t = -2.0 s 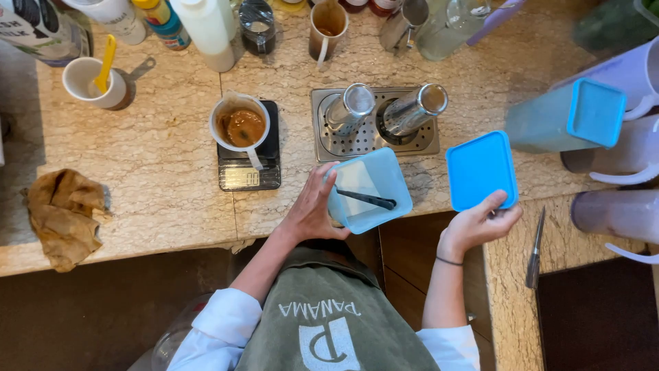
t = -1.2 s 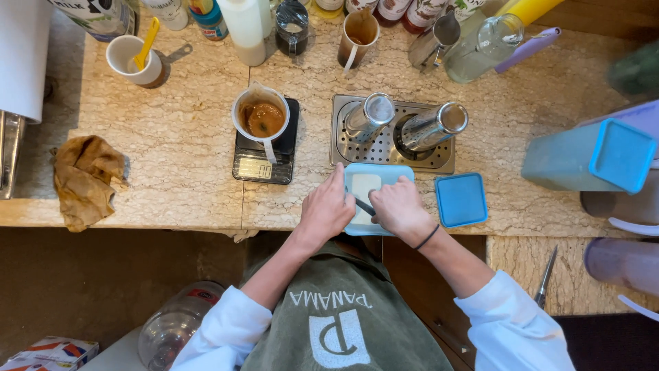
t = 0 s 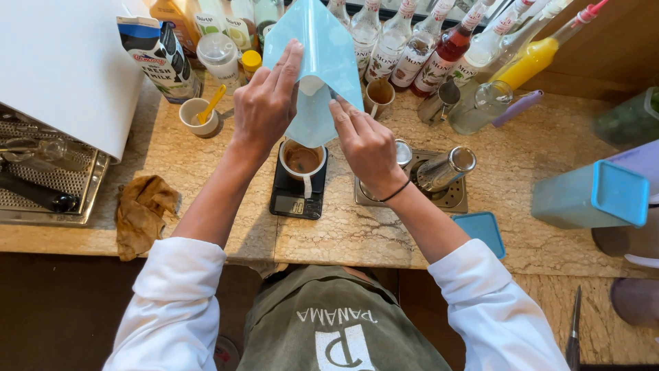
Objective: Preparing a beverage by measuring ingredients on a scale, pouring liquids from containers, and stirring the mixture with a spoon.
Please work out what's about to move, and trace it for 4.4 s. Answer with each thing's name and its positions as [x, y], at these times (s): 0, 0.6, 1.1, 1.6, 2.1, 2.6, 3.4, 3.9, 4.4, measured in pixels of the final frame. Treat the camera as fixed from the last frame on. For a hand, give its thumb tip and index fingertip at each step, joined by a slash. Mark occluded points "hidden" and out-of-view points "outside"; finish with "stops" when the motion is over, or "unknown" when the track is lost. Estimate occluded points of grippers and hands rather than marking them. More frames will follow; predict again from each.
light blue powder container: [312, 67] [301, 69] [306, 72] [310, 78] [310, 75] [311, 75] [309, 78] stops
black measuring spoon: [335, 96] [313, 111] [314, 127] [319, 121] [322, 122] [320, 123] [322, 124] [315, 139] [324, 125]
left hand: [300, 72]/[296, 44] [281, 90]/[291, 68] [281, 95]/[298, 75] [288, 96]/[305, 79] [289, 95]/[307, 79] [289, 95]/[305, 80] [289, 94]/[306, 80] [286, 92]/[305, 77] [288, 97]/[308, 81]
right hand: [338, 115]/[332, 101] [318, 129]/[312, 116] [322, 157]/[321, 143] [317, 137]/[316, 123] [320, 140]/[319, 124] [317, 140]/[317, 124] [313, 142]/[319, 125] [326, 166]/[326, 154] [321, 137]/[319, 124]

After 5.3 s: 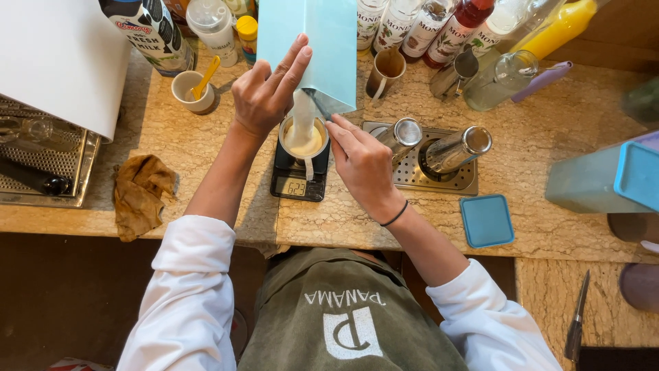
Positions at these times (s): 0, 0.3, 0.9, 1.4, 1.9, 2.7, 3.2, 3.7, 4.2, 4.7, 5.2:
light blue powder container: [308, 47] [317, 53] [306, 49] [314, 50] [308, 50] [307, 51] [305, 54] [307, 63] [313, 55] [305, 50] [305, 60]
left hand: [281, 66]/[306, 48] [286, 70]/[314, 53] [278, 64]/[307, 47] [291, 67]/[316, 51] [282, 64]/[309, 47] [284, 64]/[309, 47] [279, 64]/[304, 44] [282, 65]/[307, 45] [301, 72]/[321, 58] [291, 71]/[312, 56] [289, 71]/[312, 53]
right hand: [329, 135]/[327, 122] [323, 110]/[318, 96] [327, 134]/[323, 120] [327, 108]/[317, 95] [330, 139]/[326, 126] [323, 119]/[319, 108] [336, 133]/[332, 119] [337, 136]/[329, 126] [329, 110]/[322, 101] [327, 131]/[322, 116] [335, 145]/[322, 132]

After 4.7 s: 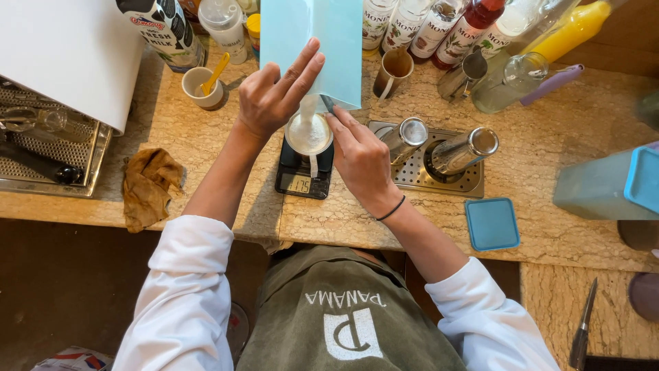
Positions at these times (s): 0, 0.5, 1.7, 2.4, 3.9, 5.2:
light blue powder container: [312, 47] [312, 57] [312, 50] [312, 64] [307, 53] [407, 207]
black measuring spoon: [328, 103] [321, 112] [324, 111] [333, 111] [327, 122] [428, 206]
left hand: [298, 68]/[319, 53] [296, 68]/[319, 50] [304, 78]/[328, 62] [298, 73]/[321, 58] [306, 91]/[327, 81] [372, 178]/[389, 139]
right hand: [333, 128]/[328, 114] [339, 143]/[328, 129] [331, 131]/[324, 121] [343, 136]/[337, 124] [331, 130]/[320, 121] [444, 216]/[446, 201]

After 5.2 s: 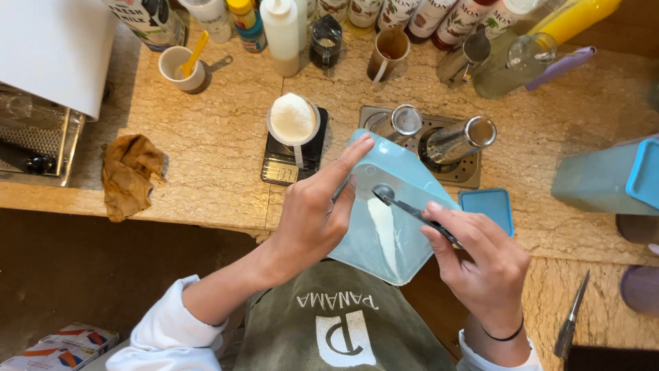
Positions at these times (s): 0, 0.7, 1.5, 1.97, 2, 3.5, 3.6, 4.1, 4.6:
black measuring spoon: [412, 211] [414, 208] [404, 203] [397, 205] stops
clear measuring cup: [293, 122] [293, 122] [288, 131] [285, 220] [286, 222] [284, 235] [283, 235] [286, 240] [288, 239]
left hand: [352, 181]/[369, 140] [363, 174]/[342, 152] [304, 151]/[256, 97] [301, 236]/[261, 192] [302, 239]/[262, 196] [307, 251]/[275, 214] [307, 252]/[276, 215] [305, 257]/[283, 218] [308, 256]/[282, 215]
right hand: [427, 224]/[430, 209] [411, 207]/[421, 190] [407, 204]/[422, 188] [316, 215]/[302, 199] [308, 211]/[292, 197] [301, 198]/[273, 209] [304, 199]/[274, 211] [306, 200]/[277, 213] [307, 203]/[280, 211]

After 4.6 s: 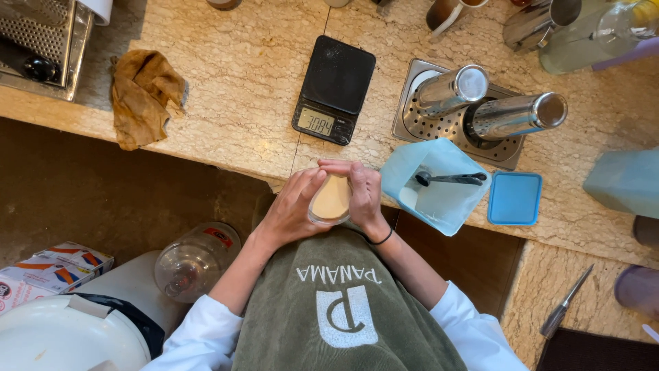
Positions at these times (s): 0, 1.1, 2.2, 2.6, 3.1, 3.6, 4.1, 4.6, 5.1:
light blue powder container: [435, 184] [439, 185] [426, 193] [444, 132] [453, 20] outside outside outside outside
black measuring spoon: [450, 178] [458, 181] [429, 190] [422, 169] [415, 87] [428, 55] [410, 76] [403, 84] [395, 88]
clear measuring cup: [331, 198] [346, 61] stops
left hand: [340, 217]/[328, 171] [354, 93]/outside [409, 173]/[403, 158] [419, 121]/[414, 91] [417, 32]/outside outside outside [331, 1]/outside [341, 14]/outside
right hand: [356, 162]/[321, 165] [505, 196]/[497, 180] [478, 208]/[486, 175] [427, 192]/[443, 169] [395, 132]/[419, 120] [438, 99]/[456, 88] [410, 96]/[430, 81] [402, 97]/[421, 80] [396, 97]/[412, 81]

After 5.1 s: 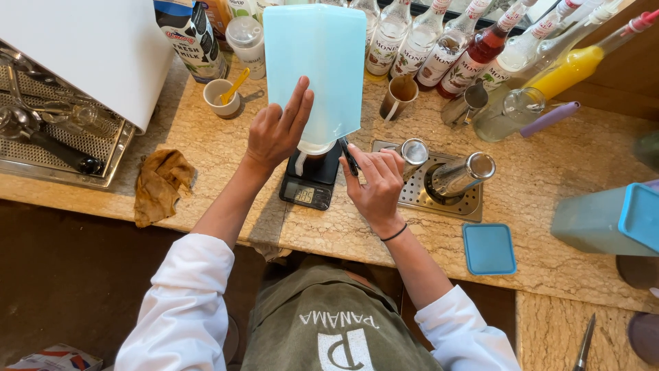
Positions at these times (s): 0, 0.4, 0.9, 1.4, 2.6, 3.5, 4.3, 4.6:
light blue powder container: [314, 72] [315, 80] [312, 83] [316, 73] [387, 257] [449, 236] [445, 235] [429, 240]
blue square lid: [489, 248] [489, 248] [489, 248] [489, 248] [489, 248] [456, 233] [451, 233] [432, 238]
black measuring spoon: [348, 156] [348, 160] [347, 159] [340, 145] [389, 261] hidden hidden hidden
tall container with blue lid: [609, 221] [609, 221] [609, 221] [609, 221] [609, 221] [609, 221] [609, 221] [618, 202]
left hand: [294, 110]/[312, 90] [295, 115]/[310, 96] [286, 109]/[299, 96] [276, 99]/[289, 78] [354, 245]/[358, 213] [420, 214]/[414, 207] [440, 275]/[438, 214] [425, 275]/[421, 226]
right hand: [342, 159]/[349, 146] [341, 158]/[349, 147] [340, 161]/[348, 149] [335, 155]/[343, 142] [435, 255]/[435, 235] [450, 265]/[444, 259] [613, 223]/outside [599, 201]/[650, 216]

